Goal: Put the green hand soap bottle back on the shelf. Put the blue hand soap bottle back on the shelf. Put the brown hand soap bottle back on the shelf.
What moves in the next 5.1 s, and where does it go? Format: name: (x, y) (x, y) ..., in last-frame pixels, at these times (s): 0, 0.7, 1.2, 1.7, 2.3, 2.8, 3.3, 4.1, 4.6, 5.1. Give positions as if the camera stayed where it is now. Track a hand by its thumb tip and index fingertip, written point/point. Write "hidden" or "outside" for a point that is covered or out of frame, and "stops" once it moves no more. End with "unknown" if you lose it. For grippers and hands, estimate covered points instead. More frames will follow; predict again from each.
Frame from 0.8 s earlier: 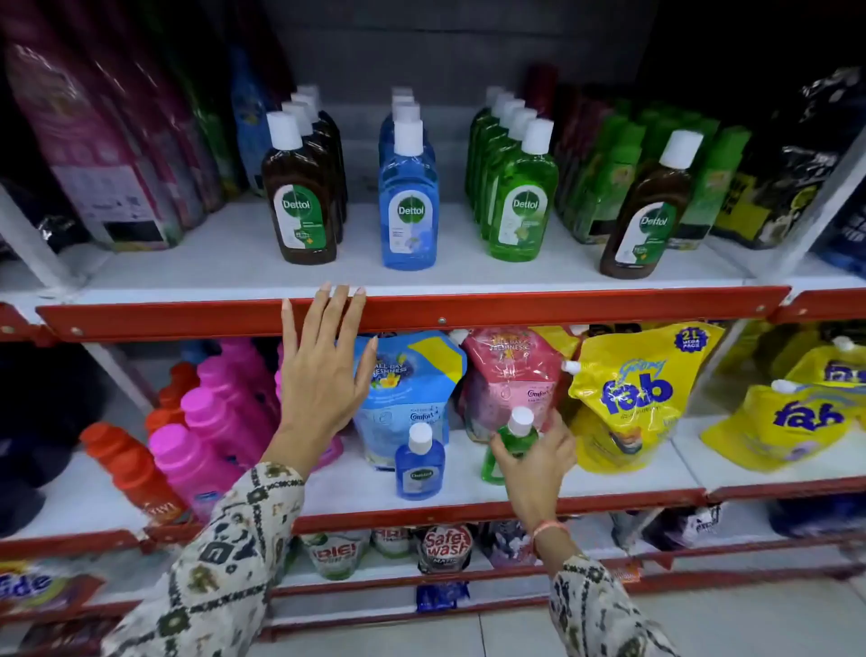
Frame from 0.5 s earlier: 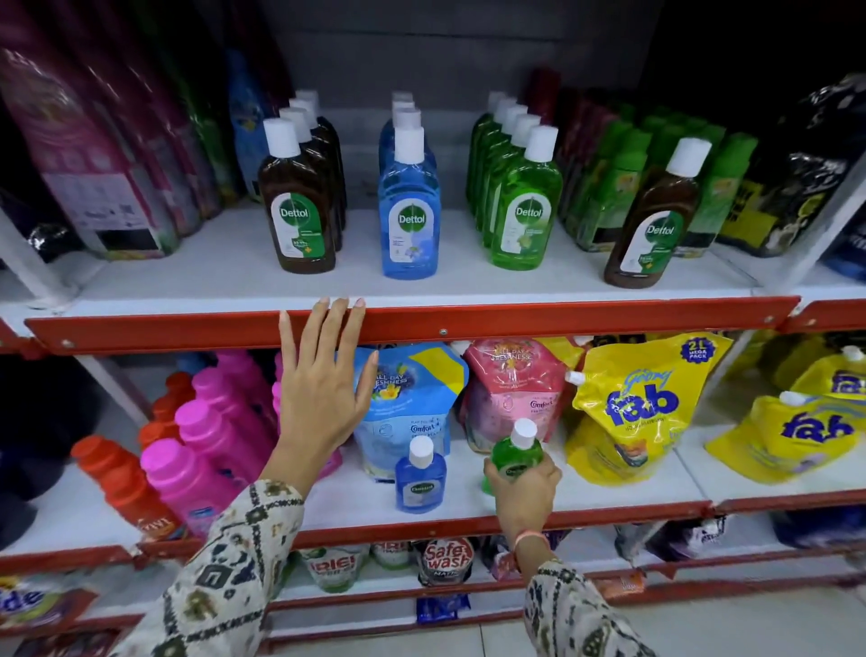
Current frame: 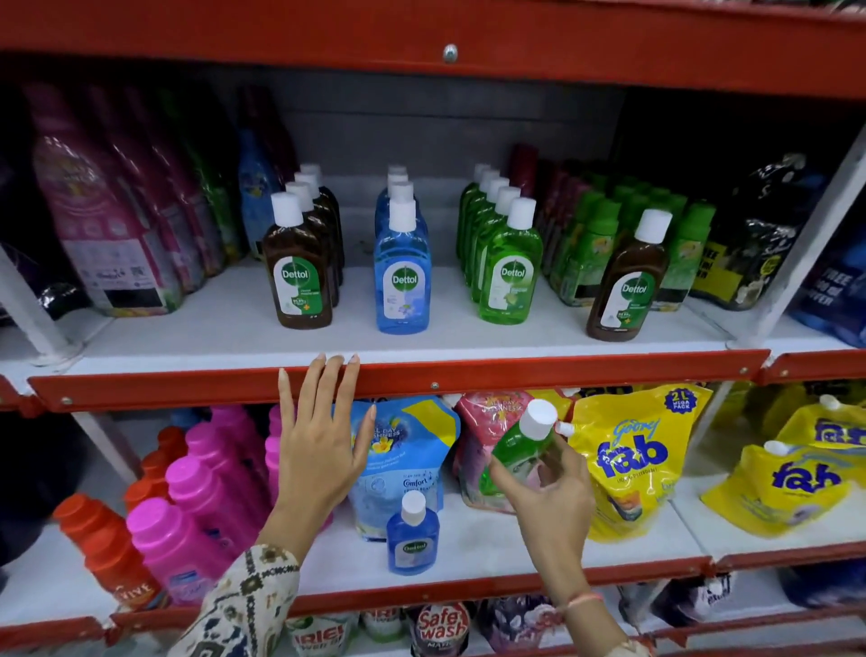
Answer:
green Dettol bottle: (518, 450) (520, 289) stops
blue Dettol bottle: (413, 536) (413, 536) (413, 536) (413, 536) (413, 512) (428, 308) (409, 297) stops
brown Dettol bottle: (631, 282) (631, 282) (631, 282) (631, 282) (631, 282) (631, 282) (631, 282) (631, 282) (632, 280) (494, 248)
left hand: (367, 406)/(348, 359) (367, 410)/(350, 361) (364, 408)/(350, 361) (338, 387)/(318, 347) (337, 391)/(321, 346) (332, 390)/(322, 361) (330, 388)/(326, 363) (332, 378)/(326, 367) (332, 374)/(325, 369) (318, 382)/(293, 345)
right hand: (490, 460)/(542, 432) (497, 277)/(547, 271) (495, 292)/(550, 275) (415, 450)/(469, 425) (380, 512)/(436, 494) (389, 309)/(461, 275) (379, 282)/(439, 259) (549, 325)/(587, 300) (594, 293)/(666, 289) (449, 270)/(526, 236)

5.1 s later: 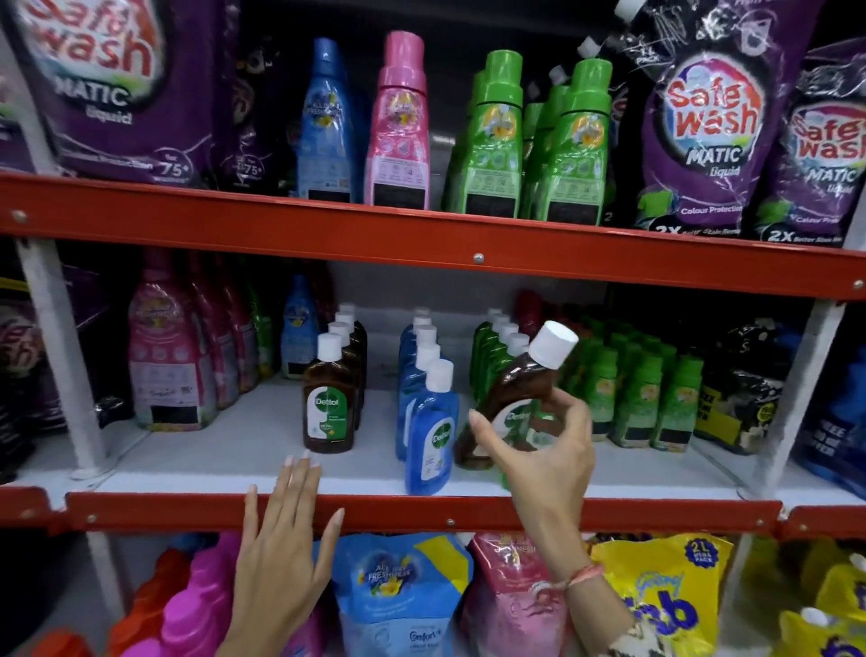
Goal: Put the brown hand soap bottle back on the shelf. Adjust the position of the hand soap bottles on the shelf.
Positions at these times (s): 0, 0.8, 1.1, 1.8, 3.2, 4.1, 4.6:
brown Dettol bottle: (511, 400) (324, 423) stops
left hand: (339, 513)/(317, 471) (267, 494)/(251, 455) (252, 475)/(257, 434) (265, 425)/(306, 420) (363, 407)/(410, 426) (496, 402)/(500, 429) (502, 405)/(511, 437)
right hand: (472, 417)/(538, 388) (286, 439)/(350, 415) (323, 422)/(352, 417) (338, 421)/(337, 450) (463, 423)/(446, 459) (572, 413)/(545, 435) (582, 420)/(568, 472)

